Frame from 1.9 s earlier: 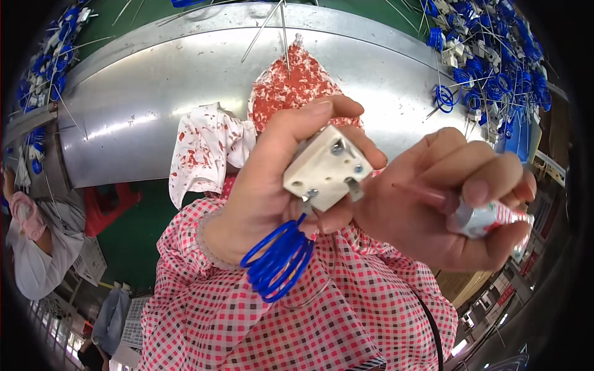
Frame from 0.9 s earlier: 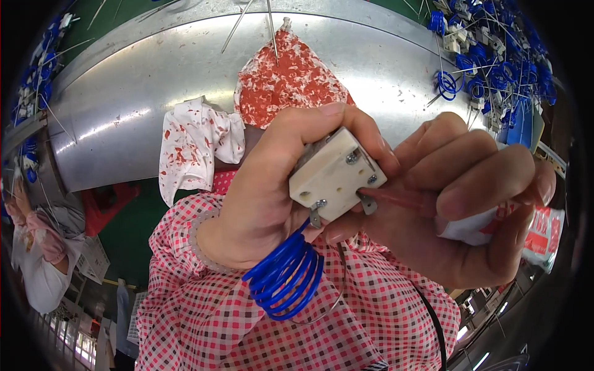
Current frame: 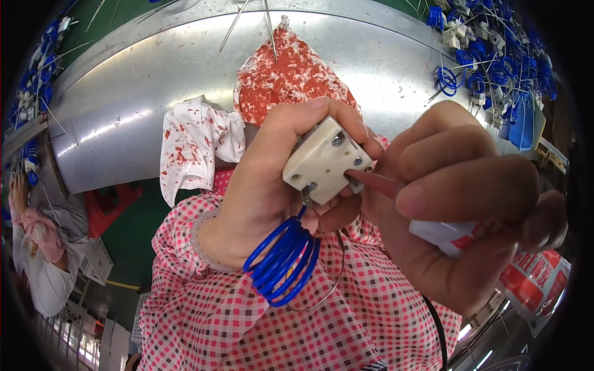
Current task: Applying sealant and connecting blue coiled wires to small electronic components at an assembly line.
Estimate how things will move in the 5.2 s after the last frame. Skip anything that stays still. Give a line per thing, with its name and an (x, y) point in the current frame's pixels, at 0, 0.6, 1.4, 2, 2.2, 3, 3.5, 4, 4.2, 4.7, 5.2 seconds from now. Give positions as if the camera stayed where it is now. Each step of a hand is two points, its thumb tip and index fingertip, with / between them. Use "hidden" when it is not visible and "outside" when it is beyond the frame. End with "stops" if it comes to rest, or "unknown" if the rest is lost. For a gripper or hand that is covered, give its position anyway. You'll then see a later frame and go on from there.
red and white sealant tube: (473, 237) (479, 211) (478, 157) (528, 133) (532, 156) (527, 146) (515, 135) (509, 162) (496, 186) (477, 216) (486, 177)
white thermostat with blue coil: (327, 161) (323, 162) (333, 163) (327, 156) (324, 156) (321, 151) (312, 148) outside hidden hidden hidden
left hand: (308, 92)/(354, 138) (304, 95)/(358, 143) (311, 95)/(364, 139) (308, 100)/(358, 137) (302, 96)/(351, 131) (304, 90)/(341, 132) (299, 92)/(331, 129) outside unknown

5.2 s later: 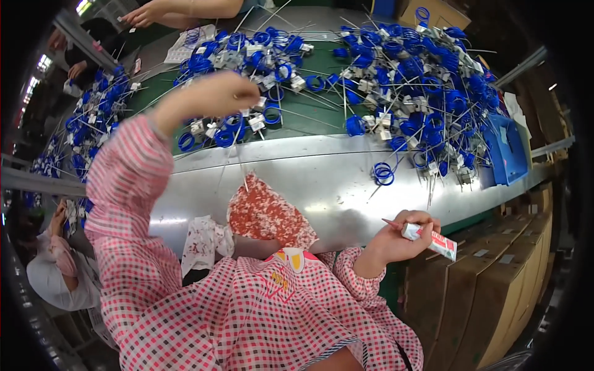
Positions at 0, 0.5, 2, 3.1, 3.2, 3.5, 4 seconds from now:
red and white sealant tube: (427, 237) (406, 252) (296, 267) (285, 249) (285, 249) (281, 254) (284, 260)
left hand: (254, 103)/(253, 101) (247, 119)/(257, 108) (245, 281)/(282, 237) (250, 288)/(285, 242) (250, 288)/(286, 242) (248, 288)/(286, 241) (244, 281)/(285, 243)
right hand: (434, 223)/(433, 221) (414, 237)/(413, 229) (318, 275)/(303, 239) (306, 254)/(281, 218) (306, 256)/(281, 218) (298, 265)/(274, 234) (297, 268)/(287, 236)

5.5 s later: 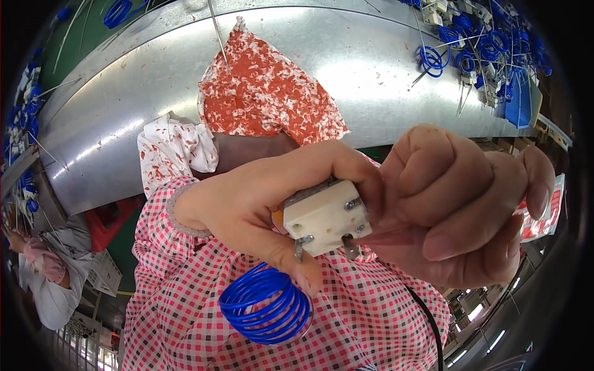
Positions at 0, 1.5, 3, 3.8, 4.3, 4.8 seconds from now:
red and white sealant tube: (529, 221) (481, 171) (433, 87) hidden hidden hidden
right hand: (508, 262)/(534, 217) (485, 155)/(486, 147) (395, 45)/(403, 32) outside outside (117, 12)/(103, 8)

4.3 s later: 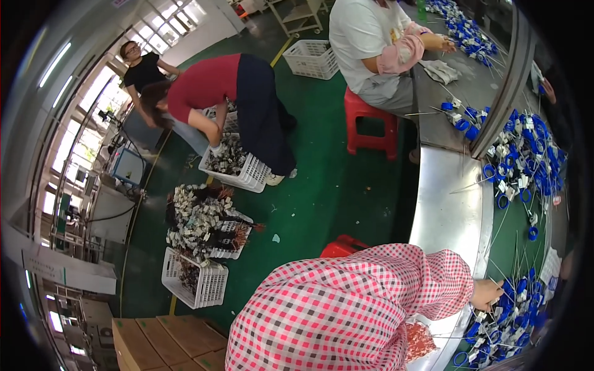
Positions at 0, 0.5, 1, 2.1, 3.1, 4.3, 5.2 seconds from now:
white thermostat with blue coil: hidden hidden (495, 290) (449, 231) (445, 188) (426, 336) (414, 323)
left hand: (484, 311)/(497, 290) (485, 316)/(499, 292) (477, 304)/(492, 283) (444, 240)/(453, 222) (443, 187)/(446, 177) (433, 309)/(438, 338) (401, 329)/(429, 313)
right hand: (492, 286)/(499, 282) (494, 279)/(503, 273) (480, 288)/(494, 282) outside outside outside outside

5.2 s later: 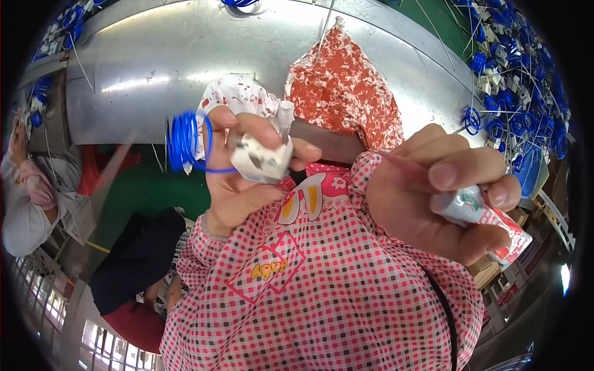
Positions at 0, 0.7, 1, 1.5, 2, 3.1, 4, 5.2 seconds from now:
red and white sealant tube: (475, 213) (474, 256) (478, 241) (484, 242) (487, 242) (465, 274) (523, 280) (521, 265)
white thermostat with blue coil: (262, 158) (320, 182) (337, 178) (356, 185) (355, 190) (349, 199) (352, 225) (353, 224)
left hand: (275, 191)/(237, 121) (353, 202)/(345, 126) (354, 204)/(375, 117) (381, 236)/(427, 152) (381, 244)/(435, 158) (389, 217)/(388, 145) (372, 248)/(392, 156) (392, 248)/(400, 162)
right hand: (500, 256)/(506, 195) (497, 300)/(499, 240) (502, 297)/(488, 230) (511, 295)/(487, 237) (525, 269)/(499, 209) (476, 329)/(457, 274) (477, 327)/(465, 288) (498, 300)/(481, 273)

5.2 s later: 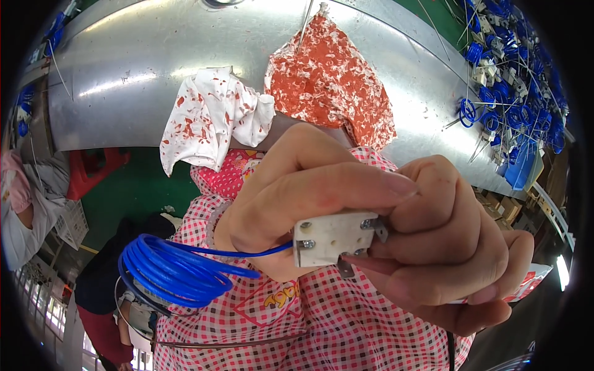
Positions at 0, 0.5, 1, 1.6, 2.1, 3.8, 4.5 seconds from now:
red and white sealant tube: (520, 288) (524, 279) (524, 281) (465, 286) (463, 280) (504, 273) (465, 237)
white thermostat with blue coil: (334, 238) (337, 233) (332, 227) (335, 220) (332, 219) (546, 214) hidden
left hand: (379, 262)/(389, 169) (390, 285)/(402, 207) (399, 270)/(403, 189) (376, 229)/(377, 148) (374, 253)/(368, 145) unknown
right hand: (491, 321)/(475, 295) (500, 316)/(479, 289) (485, 332)/(461, 274) (500, 320)/(487, 273) (504, 327)/(475, 278) (504, 215)/(534, 222) (473, 212)/(478, 213)

